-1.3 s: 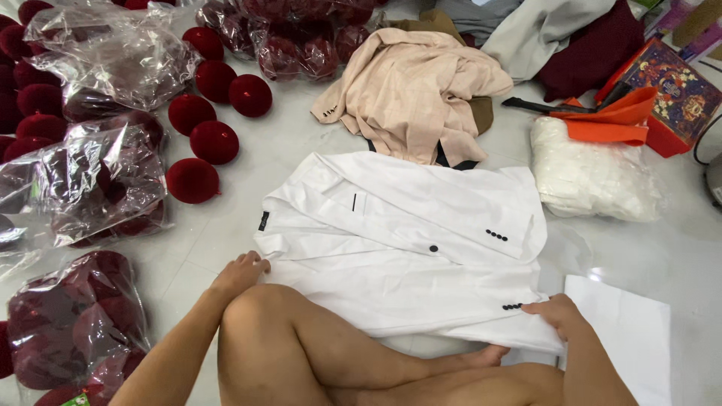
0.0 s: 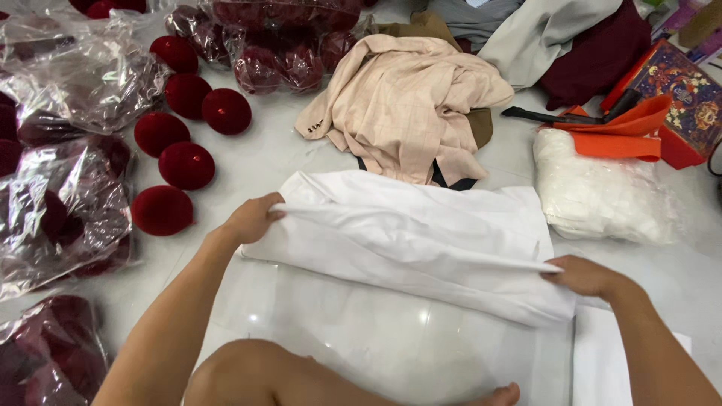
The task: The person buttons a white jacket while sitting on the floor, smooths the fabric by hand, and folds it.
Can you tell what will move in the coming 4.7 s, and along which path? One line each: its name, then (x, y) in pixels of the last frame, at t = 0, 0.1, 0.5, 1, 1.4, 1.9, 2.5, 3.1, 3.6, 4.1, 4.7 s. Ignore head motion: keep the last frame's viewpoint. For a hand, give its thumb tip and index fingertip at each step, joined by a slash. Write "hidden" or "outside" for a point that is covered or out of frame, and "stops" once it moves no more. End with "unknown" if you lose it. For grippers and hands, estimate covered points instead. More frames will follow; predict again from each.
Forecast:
white jacket: (408, 246) (408, 239) (409, 231) (408, 228) (401, 255) (399, 289) (404, 273) (403, 265) stops
left hand: (282, 212)/(283, 211) (286, 196)/(287, 199) (290, 184)/(292, 184) (399, 202)/(391, 186) (392, 234)/(384, 220) (388, 259)/(376, 256) (384, 230)/(370, 229) (404, 259)/(398, 234) (405, 253)/(400, 228) (407, 250)/(398, 224) (345, 228)/(331, 211)
right hand: (541, 275)/(543, 285) (538, 256)/(537, 264) (525, 217)/(530, 221) (465, 209)/(471, 196) (455, 244)/(463, 225) (476, 281)/(485, 283) (480, 243)/(488, 237) (404, 259)/(412, 237) (406, 252)/(417, 234) (409, 249)/(419, 231) (412, 251)/(423, 231)

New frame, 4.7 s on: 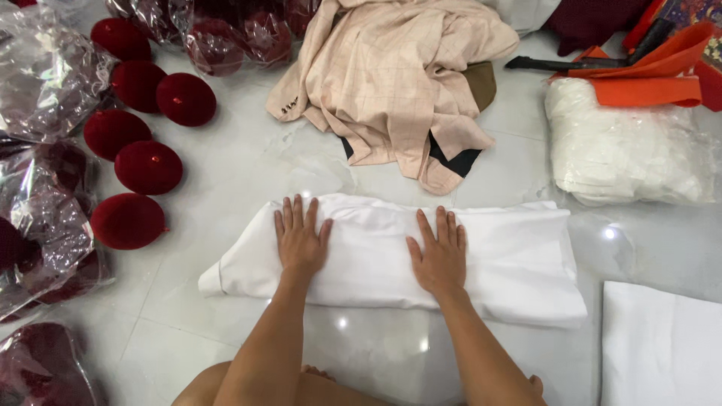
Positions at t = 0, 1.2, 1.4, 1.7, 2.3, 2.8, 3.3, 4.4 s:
white jacket: (397, 257) (397, 257) (397, 257) (397, 257) (399, 249) (392, 259) (383, 265) (384, 261)
left hand: (332, 218)/(315, 199) (391, 221)/(384, 195) (393, 220)/(384, 195) (393, 219)/(384, 194) (384, 218)/(377, 195) (383, 226)/(377, 201) (370, 229)/(362, 209) (367, 208)/(353, 192)
right hand: (410, 237)/(421, 213) (388, 236)/(401, 207) (420, 228)/(435, 199) (491, 221)/(507, 197) (563, 196)/(565, 197) (557, 222)/(565, 231) (559, 205)/(563, 210) (475, 226)/(496, 206)

